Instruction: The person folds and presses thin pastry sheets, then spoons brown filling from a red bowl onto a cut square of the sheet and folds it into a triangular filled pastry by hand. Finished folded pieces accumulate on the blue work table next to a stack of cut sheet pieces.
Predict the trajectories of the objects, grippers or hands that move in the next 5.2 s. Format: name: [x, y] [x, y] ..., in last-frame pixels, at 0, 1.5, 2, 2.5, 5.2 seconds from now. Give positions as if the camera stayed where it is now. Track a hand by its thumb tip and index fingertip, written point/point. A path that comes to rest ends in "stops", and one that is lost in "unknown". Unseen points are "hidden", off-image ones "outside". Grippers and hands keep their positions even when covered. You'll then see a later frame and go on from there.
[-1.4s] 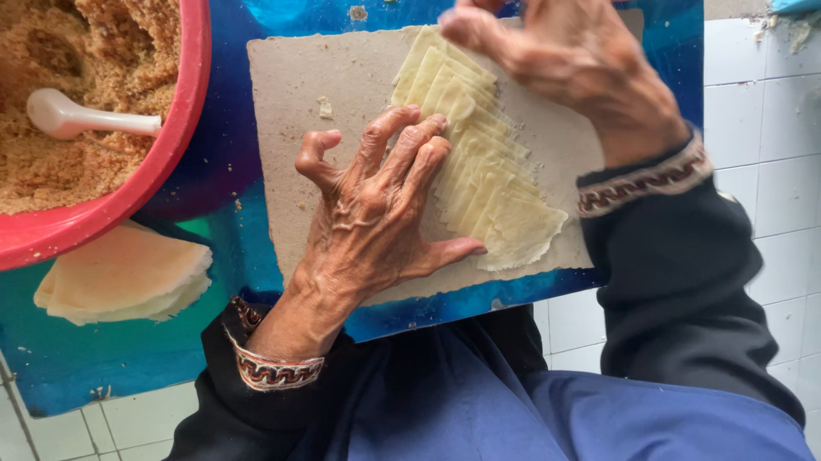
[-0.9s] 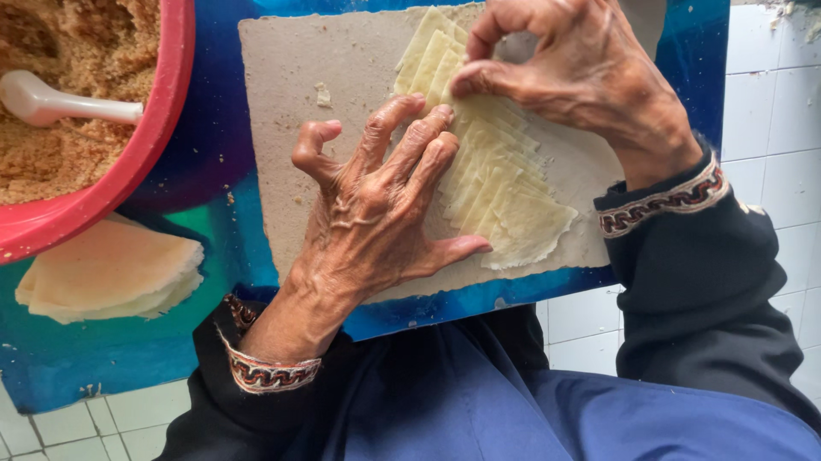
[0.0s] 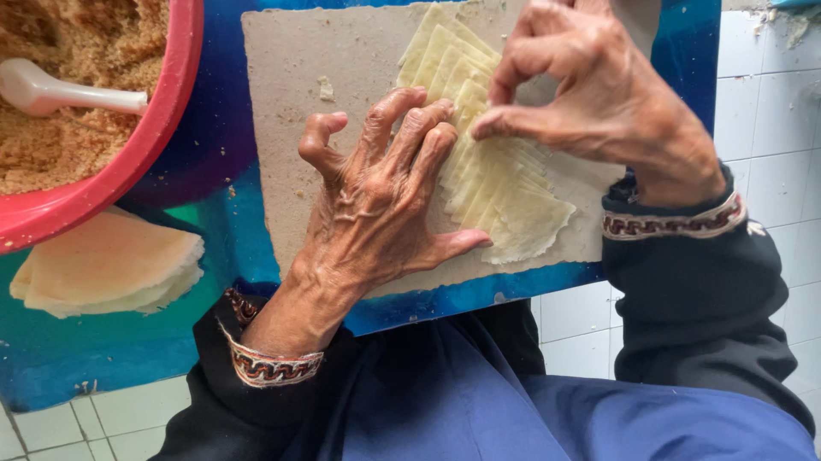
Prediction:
right hand: [478, 131]/[508, 99] [484, 116]/[507, 49] [511, 33]/[468, 43] [521, 151]/[534, 76] [520, 108]/[526, 50]

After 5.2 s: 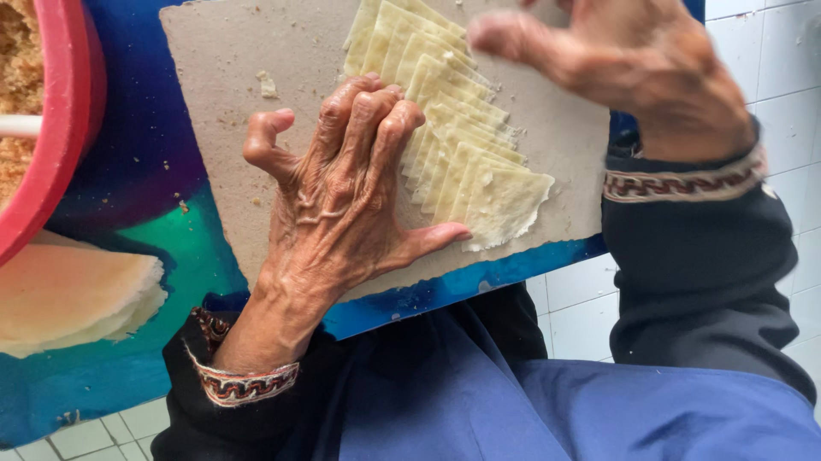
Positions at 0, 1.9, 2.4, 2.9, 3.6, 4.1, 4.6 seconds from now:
left hand: [469, 231]/[411, 116] [463, 232]/[419, 157] [463, 231]/[419, 161] [468, 228]/[422, 156] [466, 227]/[419, 160] [467, 227]/[415, 157] [467, 228]/[410, 159]

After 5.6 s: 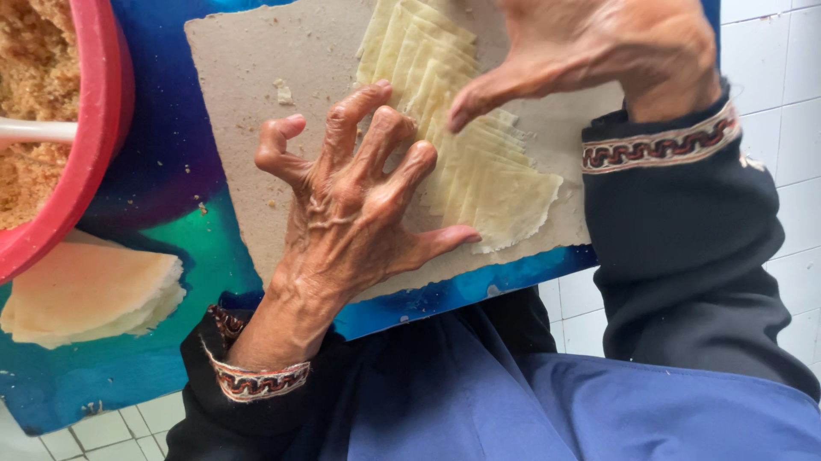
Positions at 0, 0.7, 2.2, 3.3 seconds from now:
left hand: [473, 232]/[422, 162] [474, 229]/[423, 162] [480, 225]/[437, 150] [478, 232]/[425, 159]
right hand: [464, 95]/[457, 50] outside outside [497, 193]/[512, 180]

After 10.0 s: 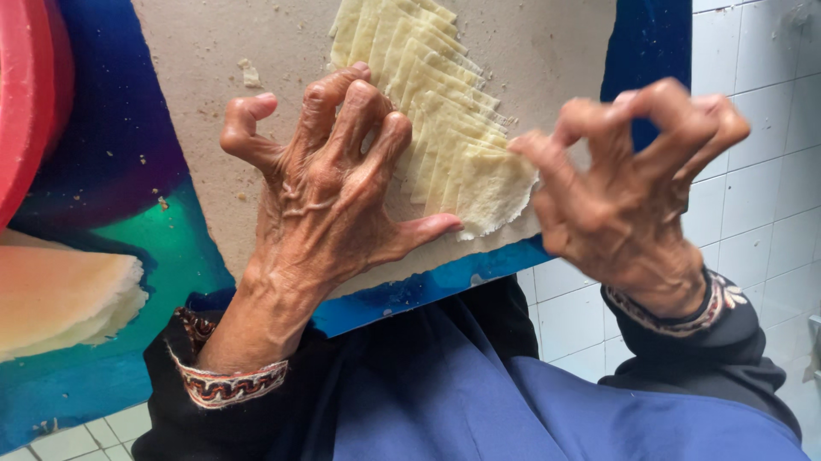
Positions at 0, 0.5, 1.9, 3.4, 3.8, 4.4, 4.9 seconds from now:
single thin pastry sheet: [494, 191] [494, 191] [483, 185] [348, 222] [323, 238] stops
left hand: [459, 220]/[393, 131] [451, 224]/[388, 135] [432, 262]/[433, 213] [329, 271]/[310, 258] [316, 241]/[312, 239] [322, 238]/[322, 212] [318, 236]/[316, 212]
right hand: [561, 169]/[531, 140] [489, 210]/[520, 135] [501, 169]/[516, 159] [410, 244]/[397, 217] [109, 56]/[72, 61] [84, 34]/[99, 0] outside

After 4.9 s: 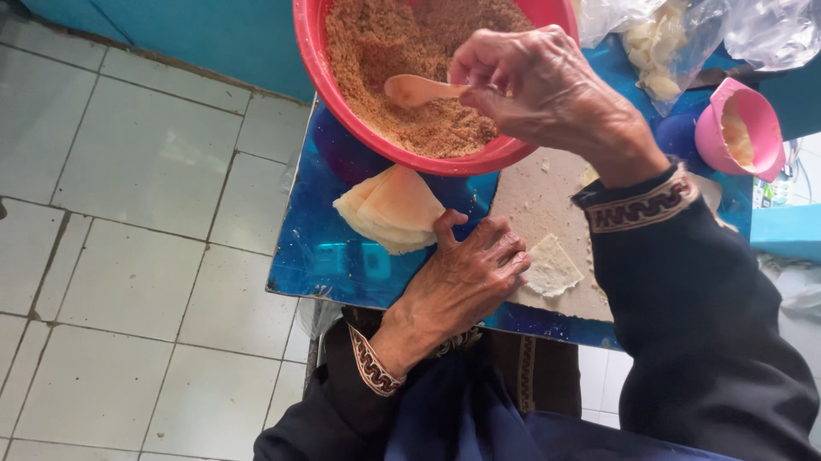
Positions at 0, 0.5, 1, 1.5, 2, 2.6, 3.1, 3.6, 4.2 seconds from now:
white plastic spoon: [430, 90] [371, 5] [457, 34] [464, 74] [461, 94] [471, 110] [489, 113] [561, 196] [569, 277]
left hand: [514, 274]/[520, 260] [519, 278]/[519, 261] [515, 275]/[521, 261] [516, 275]/[520, 260] [518, 276]/[523, 258] [519, 279]/[525, 257] [519, 282]/[520, 252] [513, 292]/[511, 256] [506, 296]/[507, 258]
right hand: [474, 96]/[469, 78] [404, 22]/[396, 14] [505, 38]/[494, 42] [493, 64]/[503, 77] [489, 79]/[492, 87] [513, 92]/[501, 96] [541, 89]/[528, 91] [623, 194]/[598, 189] [600, 294]/[599, 284]

